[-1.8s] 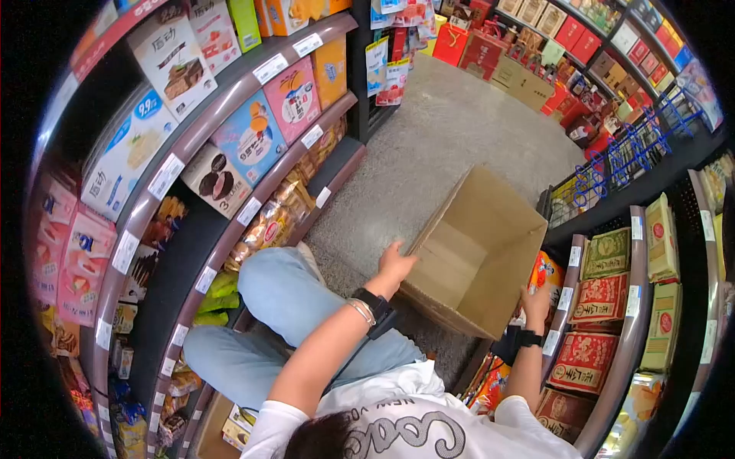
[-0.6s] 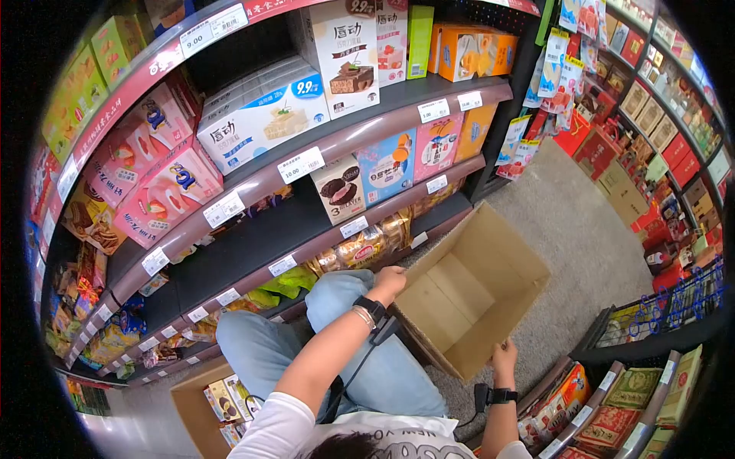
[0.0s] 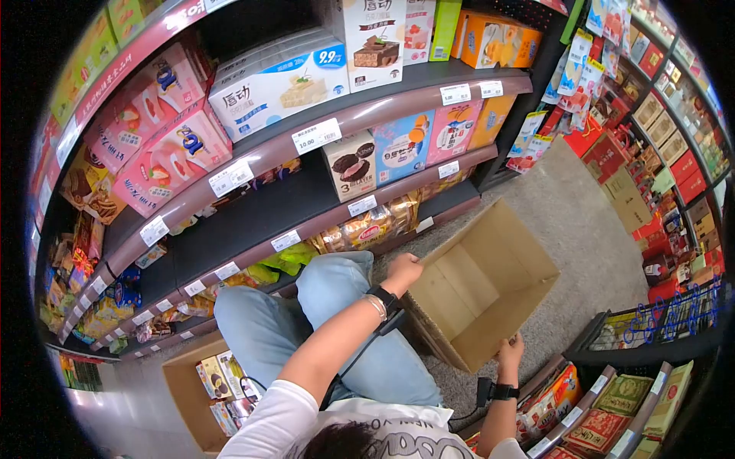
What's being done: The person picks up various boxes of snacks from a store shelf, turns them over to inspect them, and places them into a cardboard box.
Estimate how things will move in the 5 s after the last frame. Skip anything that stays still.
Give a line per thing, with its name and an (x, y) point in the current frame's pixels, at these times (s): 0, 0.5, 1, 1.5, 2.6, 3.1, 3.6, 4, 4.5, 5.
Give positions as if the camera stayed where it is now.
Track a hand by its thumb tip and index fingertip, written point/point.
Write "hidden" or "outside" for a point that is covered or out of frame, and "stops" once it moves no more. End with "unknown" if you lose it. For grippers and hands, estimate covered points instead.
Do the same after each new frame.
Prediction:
white 3 Layer cookie box: (351, 166) (351, 166) (348, 168) (344, 165) (375, 252) (368, 248) (389, 244) (488, 254) (462, 263) (430, 290)
left hand: (419, 266)/(418, 262) (417, 260)/(412, 253) (350, 194)/(332, 172) (342, 182)/(319, 149) (351, 213)/(356, 202) (383, 250)/(343, 211) (388, 225)/(370, 196) (482, 248)/(471, 212) (460, 237)/(453, 234) (448, 212)/(449, 211)
right hand: (503, 338)/(509, 328) (506, 321)/(529, 307) (367, 207)/(366, 174) (365, 180)/(359, 151) (393, 253)/(403, 222) (378, 267)/(395, 236) (413, 255)/(426, 222) (524, 234)/(526, 214) (470, 264)/(484, 249) (440, 296)/(444, 303)

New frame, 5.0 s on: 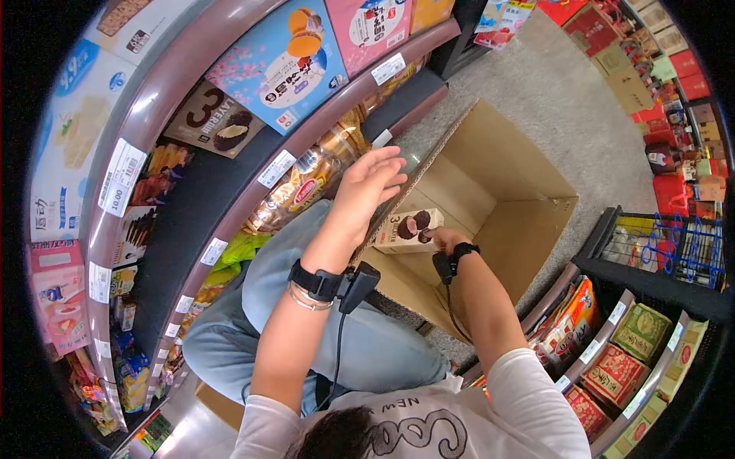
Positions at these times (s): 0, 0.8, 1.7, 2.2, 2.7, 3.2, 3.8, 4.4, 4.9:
white 3 Layer cookie box: (409, 229) (399, 243) (399, 250) stops
brown 3 Layer cookie box: (216, 120) (216, 120) (214, 131) (204, 146) (199, 178) (269, 259) (257, 280) (272, 290) (281, 288)
left hand: (395, 162)/(399, 153) (376, 159)/(381, 151) (196, 140)/(161, 130) (188, 191)/(155, 188) (180, 239)/(126, 225) (189, 282)/(167, 237) (204, 317)/(192, 246) (200, 316)/(183, 260) (237, 319)/(237, 264)
right hand: (423, 235)/(430, 237) (407, 255)/(410, 258) (216, 191)/(188, 140) (212, 162)/(191, 110) (209, 217)/(191, 147) (272, 284)/(267, 226) (272, 326)/(259, 279) (283, 358)/(273, 256) (272, 336)/(276, 224)

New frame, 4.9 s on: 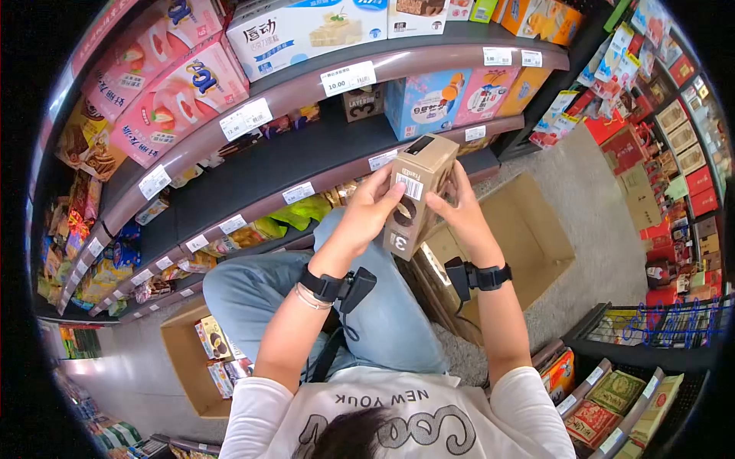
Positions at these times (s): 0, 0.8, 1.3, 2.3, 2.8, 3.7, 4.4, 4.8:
brown 3 Layer cookie box: (417, 193) (488, 183) (513, 219) (453, 261) (451, 252) (449, 258) stops
blue dorayaki box: (426, 103) (426, 103) (426, 103) (426, 103) (426, 103) (432, 103) (446, 97) (434, 119)
left hand: (404, 182)/(405, 164) (458, 225)/(451, 185) (499, 235)/(504, 209) (472, 178)/(472, 171) (466, 178)/(466, 171) (422, 95)/(403, 69) (437, 119)/(412, 85) (425, 139)/(404, 101)
right hand: (426, 196)/(443, 154) (493, 187)/(533, 156) (509, 240)/(516, 217) (453, 249)/(458, 244) (455, 244)/(462, 239) (458, 94)/(465, 65) (468, 111)/(481, 90) (468, 133)/(488, 105)

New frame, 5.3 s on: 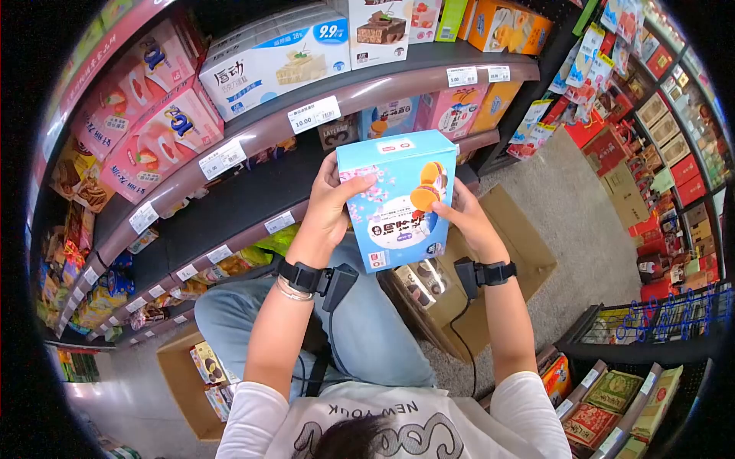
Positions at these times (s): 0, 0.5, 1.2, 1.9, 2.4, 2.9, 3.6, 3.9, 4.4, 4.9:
blue dorayaki box: (397, 201) (399, 200) (365, 180) (390, 201) (418, 203) (482, 224) (485, 235) (483, 241) (482, 249) (473, 260)
left hand: (373, 180)/(356, 151) (392, 181)/(358, 150) (392, 203)/(350, 174) (347, 181)/(348, 164) (375, 174)/(381, 162) (453, 187)/(464, 205) (470, 241)/(465, 219) (473, 243)/(468, 221) (492, 244)/(475, 225) (475, 249)/(463, 231)
right hand: (433, 206)/(435, 174) (420, 218)/(445, 190) (383, 230)/(391, 199) (420, 210)/(428, 173) (448, 227)/(460, 185) (495, 251)/(515, 219) (481, 277)/(498, 211) (499, 232)/(516, 214) (506, 244)/(497, 251) (497, 258)/(490, 268)

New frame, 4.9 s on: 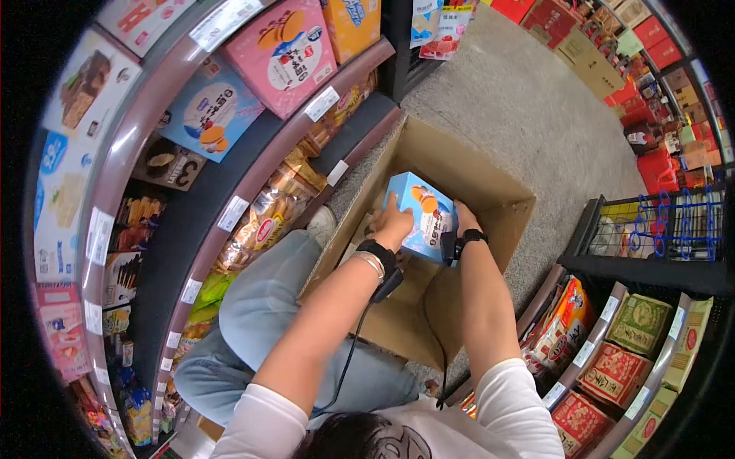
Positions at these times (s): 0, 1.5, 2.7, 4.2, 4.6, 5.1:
blue dorayaki box: (420, 217) (410, 201) (353, 269) stops
blue dorayaki box: (210, 109) (210, 109) (210, 109) (210, 119) (218, 130) (216, 205)
left hand: (411, 213)/(390, 192) (384, 215)/(380, 208) (193, 203)/(191, 184) (199, 165)/(165, 148) (201, 184)/(158, 157) (151, 269)/(133, 222)
right hand: (453, 198)/(452, 209) (437, 208)/(442, 207) (197, 205)/(186, 169) (195, 154)/(171, 131) (230, 139)/(219, 91) (215, 231)/(220, 159)

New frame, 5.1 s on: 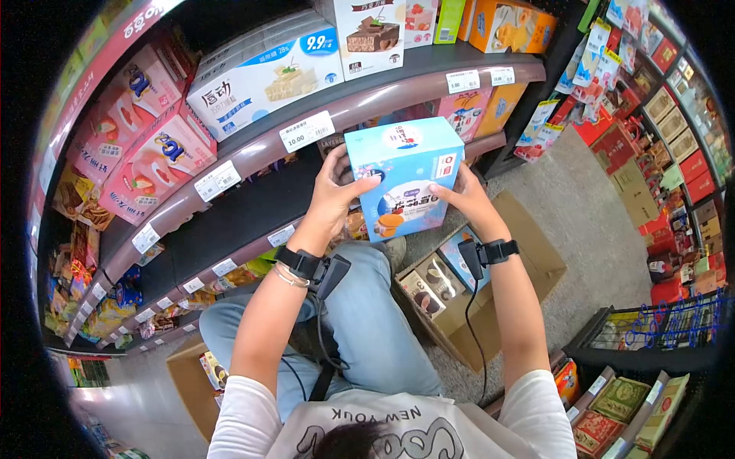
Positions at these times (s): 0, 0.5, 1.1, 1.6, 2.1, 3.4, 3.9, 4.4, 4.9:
blue dorayaki box: (405, 178) (410, 202) (412, 191) (411, 205) (431, 195) (483, 298) (465, 315) (459, 324) (459, 324)
left hand: (377, 180)/(359, 146) (372, 180)/(370, 161) (430, 216)/(363, 159) (430, 230)/(409, 182) (451, 229)/(408, 174) (449, 216)/(454, 213) (435, 208)/(440, 206) (427, 205)/(433, 205) (433, 208)/(438, 208)
right hand: (433, 187)/(439, 155) (447, 217)/(453, 182) (423, 240)/(454, 193) (433, 240)/(444, 192) (432, 249)/(466, 187) (467, 307)/(458, 301) (450, 320)/(443, 317) (477, 305)/(483, 298) (477, 307)/(485, 302)

